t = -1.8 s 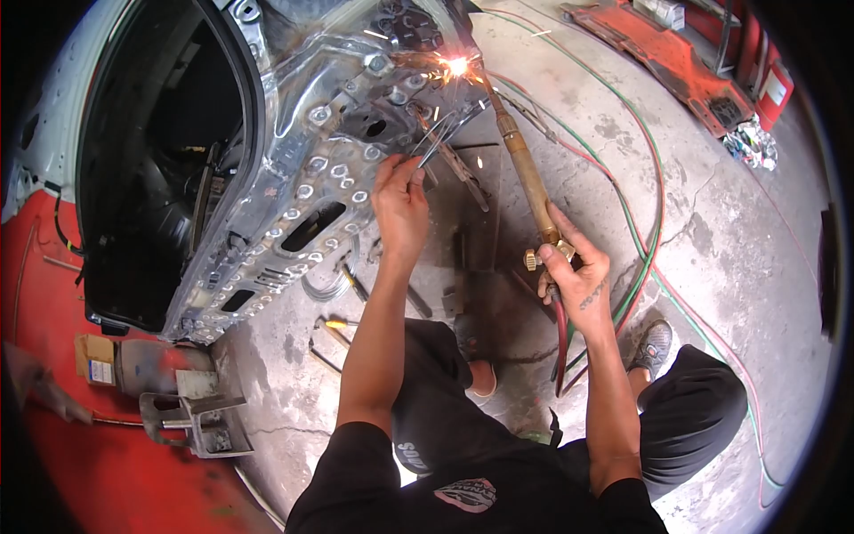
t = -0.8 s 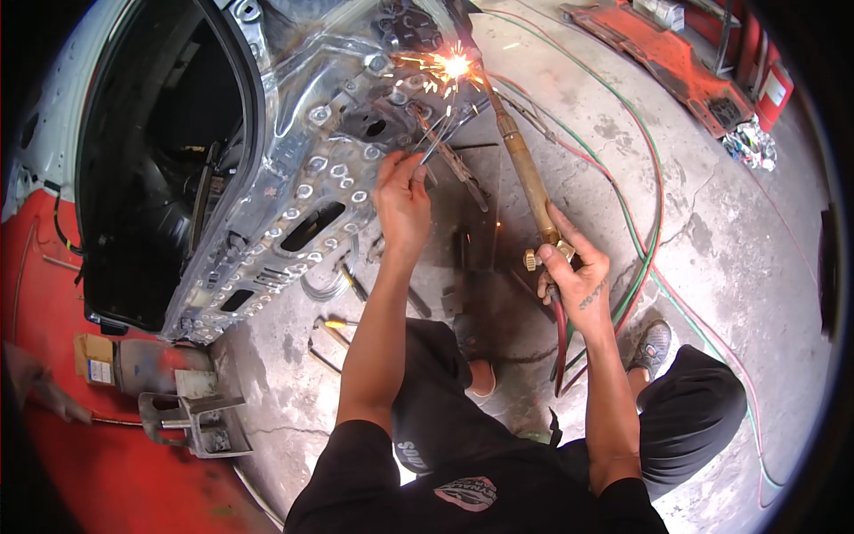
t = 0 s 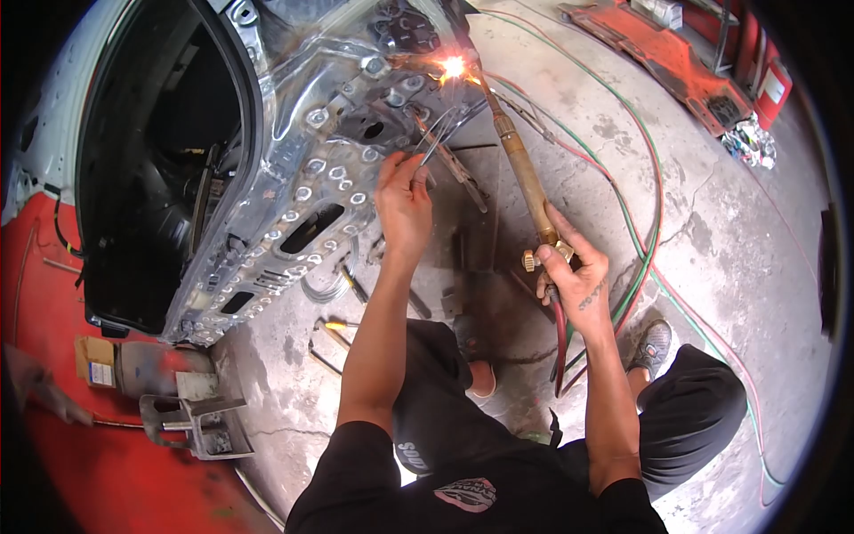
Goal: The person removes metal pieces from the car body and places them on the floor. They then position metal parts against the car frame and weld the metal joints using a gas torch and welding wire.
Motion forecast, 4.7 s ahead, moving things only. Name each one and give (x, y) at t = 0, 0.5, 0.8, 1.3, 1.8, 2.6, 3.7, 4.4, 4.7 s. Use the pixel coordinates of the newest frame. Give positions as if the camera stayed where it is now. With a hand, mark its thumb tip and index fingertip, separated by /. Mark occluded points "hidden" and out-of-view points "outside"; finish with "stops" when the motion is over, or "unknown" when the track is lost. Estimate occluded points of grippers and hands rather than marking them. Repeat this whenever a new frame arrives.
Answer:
thin bent welding wire: (435, 135) (435, 134) (436, 134) (439, 132) (439, 133) (427, 145) (413, 175) (398, 148) (398, 166)
left hand: (420, 169)/(419, 155) (421, 168)/(420, 154) (421, 168)/(421, 155) (423, 166)/(423, 154) (423, 166)/(422, 155) (418, 173)/(416, 161) (350, 191)/(351, 166) (370, 188)/(370, 161) (381, 200)/(381, 195)

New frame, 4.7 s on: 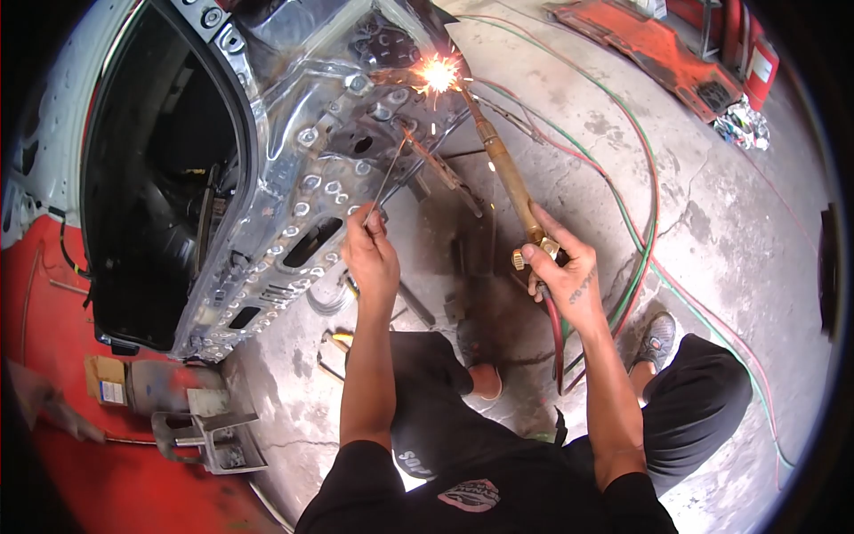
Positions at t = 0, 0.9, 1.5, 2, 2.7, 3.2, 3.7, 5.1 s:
thin bent welding wire: (387, 178) (382, 181) (412, 185) (436, 176) (437, 177) (439, 170) stops
left hand: (372, 212)/(373, 207) (374, 225)/(381, 216) (396, 222)/(399, 215) (424, 218)/(423, 211) (423, 220)/(423, 213) (422, 213)/(426, 206) stops

